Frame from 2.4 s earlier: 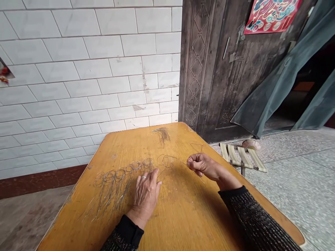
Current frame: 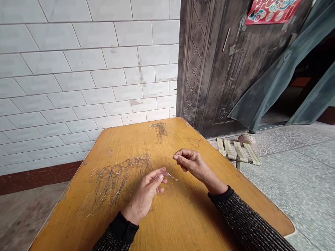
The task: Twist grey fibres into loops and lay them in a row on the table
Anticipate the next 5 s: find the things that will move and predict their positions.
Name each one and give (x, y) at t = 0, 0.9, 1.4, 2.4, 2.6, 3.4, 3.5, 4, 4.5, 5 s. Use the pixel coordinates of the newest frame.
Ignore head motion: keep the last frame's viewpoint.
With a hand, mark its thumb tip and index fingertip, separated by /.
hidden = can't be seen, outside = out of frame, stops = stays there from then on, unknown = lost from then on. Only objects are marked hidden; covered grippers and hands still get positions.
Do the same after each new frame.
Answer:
thin grey wire strand: (172, 165) (189, 164) stops
thin grey wire strand: (172, 177) (171, 185) (168, 180) (173, 179) (172, 179) (169, 176) (168, 179) (177, 160) (172, 169) (170, 164)
thin grey wire strand: (171, 176) (168, 183) (163, 177) (160, 175) (160, 175) (160, 179) (159, 181) (152, 189) (159, 193) (162, 182)
left hand: (162, 175)/(166, 170) (158, 173)/(157, 174) (159, 173)/(158, 175) (153, 170)/(151, 167) (152, 169)/(150, 167) (157, 173)/(155, 172) (157, 174)/(155, 172) (148, 169)/(147, 166) (155, 173)/(153, 171) (159, 176)/(158, 174)
right hand: (174, 156)/(178, 163) (190, 153)/(196, 161) (165, 179)/(172, 186) (170, 176)/(174, 184) (170, 175)/(174, 184) (171, 180)/(182, 186) (171, 183)/(180, 189) (177, 160)/(182, 169) (174, 166)/(179, 175) (162, 175)/(164, 186)

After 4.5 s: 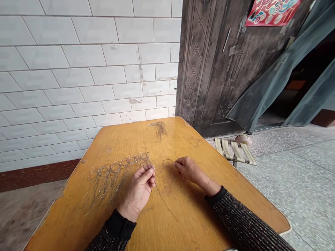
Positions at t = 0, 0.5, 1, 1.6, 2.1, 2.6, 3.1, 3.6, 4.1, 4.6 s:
thin grey wire strand: (159, 191) (162, 181) (163, 186) (167, 182) (174, 189) (179, 188) (191, 185) (193, 178) (181, 188) (185, 187)
left hand: (155, 171)/(153, 169) (159, 174)/(158, 172) (156, 170)/(159, 169) (154, 168)/(158, 171) (161, 174)/(164, 174) (154, 174)/(155, 168) (155, 175)/(162, 175) (137, 165)/(137, 170) (157, 177)/(160, 178) (144, 171)/(146, 174)
right hand: (173, 164)/(178, 173) (162, 173)/(164, 185) (162, 175)/(165, 181) (165, 171)/(169, 178) (166, 167)/(164, 172) (170, 166)/(164, 167) (177, 166)/(172, 170) (178, 161)/(175, 165) (168, 173)/(165, 177) (168, 173)/(169, 179)

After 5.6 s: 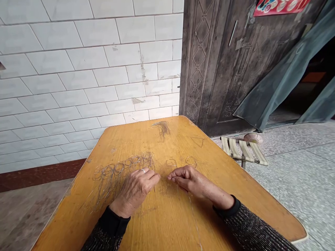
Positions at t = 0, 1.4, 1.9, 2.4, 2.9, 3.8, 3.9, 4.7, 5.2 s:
thin grey wire strand: (186, 190) (171, 200) (173, 199) (171, 201) (169, 198) (166, 198) (166, 198) (159, 198) (161, 196)
left hand: (153, 178)/(153, 185) (155, 178)/(160, 181) (156, 176)/(160, 178) (156, 177)/(159, 182) (157, 174)/(157, 176) (159, 173)/(159, 176) (158, 172)/(158, 175) (149, 167)/(149, 170) (149, 166)/(150, 170)
right hand: (171, 179)/(172, 187) (167, 190)/(165, 193) (165, 185)/(167, 195) (164, 191)/(163, 198) (162, 189)/(161, 196) (159, 184)/(158, 192) (158, 187)/(160, 195) (155, 200)/(158, 205) (159, 199)/(159, 210)

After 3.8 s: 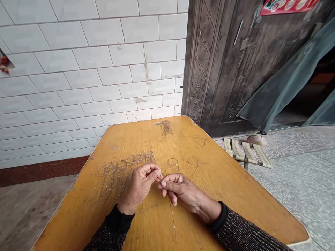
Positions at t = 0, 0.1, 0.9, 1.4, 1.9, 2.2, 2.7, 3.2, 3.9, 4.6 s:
thin grey wire strand: (168, 195) (167, 195) (161, 195) (163, 193) (171, 184) (171, 181) (176, 180) (172, 187) (170, 186) (176, 173)
left hand: (161, 170)/(161, 174) (160, 170)/(160, 173) (152, 164)/(152, 168) (152, 164)/(152, 168) (143, 158)/(149, 159) (152, 165)/(153, 164) (156, 167)/(158, 166) (172, 178)/(175, 184) (176, 181)/(176, 186) (163, 170)/(166, 171)
right hand: (161, 181)/(160, 190) (160, 184)/(162, 192) (157, 196)/(160, 202) (161, 195)/(161, 207) (168, 173)/(165, 181) (167, 172)/(166, 181) (171, 166)/(174, 175) (171, 168)/(173, 176) (169, 168)/(174, 176) (174, 163)/(178, 171)

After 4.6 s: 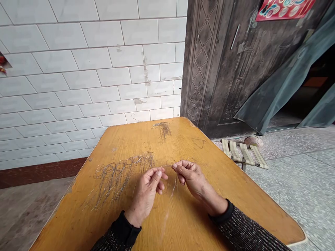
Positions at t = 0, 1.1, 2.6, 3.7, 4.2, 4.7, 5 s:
thin grey wire strand: (175, 174) (176, 173) (178, 171) (166, 142) (162, 128) (166, 131) hidden
left hand: (162, 172)/(165, 172) (151, 166)/(151, 167) (175, 191)/(173, 195) (157, 173)/(162, 173) (171, 195)/(179, 194) unknown
right hand: (173, 165)/(177, 172) (173, 165)/(178, 173) (182, 154)/(183, 162) (166, 141)/(167, 142) (164, 123)/(162, 124) (166, 126)/(167, 127) (175, 144)/(175, 147)

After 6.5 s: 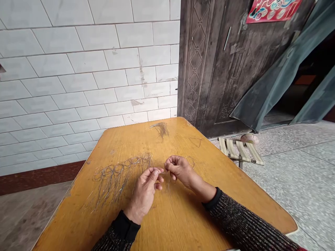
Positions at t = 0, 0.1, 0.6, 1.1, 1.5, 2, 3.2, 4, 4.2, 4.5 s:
thin grey wire strand: (166, 172) (167, 170) (183, 177) (188, 178) (191, 180) (183, 179) (171, 189) (166, 198) (166, 198) (166, 195)
left hand: (159, 172)/(161, 174) (157, 171)/(158, 173) (157, 174)/(156, 171) (155, 174)/(160, 175) (150, 172)/(153, 173) (157, 173)/(158, 170) (155, 175)/(159, 174) (154, 176)/(159, 176) stops
right hand: (164, 167)/(166, 167) (165, 167)/(164, 165) (169, 165)/(167, 168) (174, 169)/(171, 171) (175, 168)/(172, 172) (171, 167)/(170, 172) (161, 179)/(170, 186) (158, 189)/(165, 196) (157, 190)/(165, 197) (158, 181)/(165, 187)

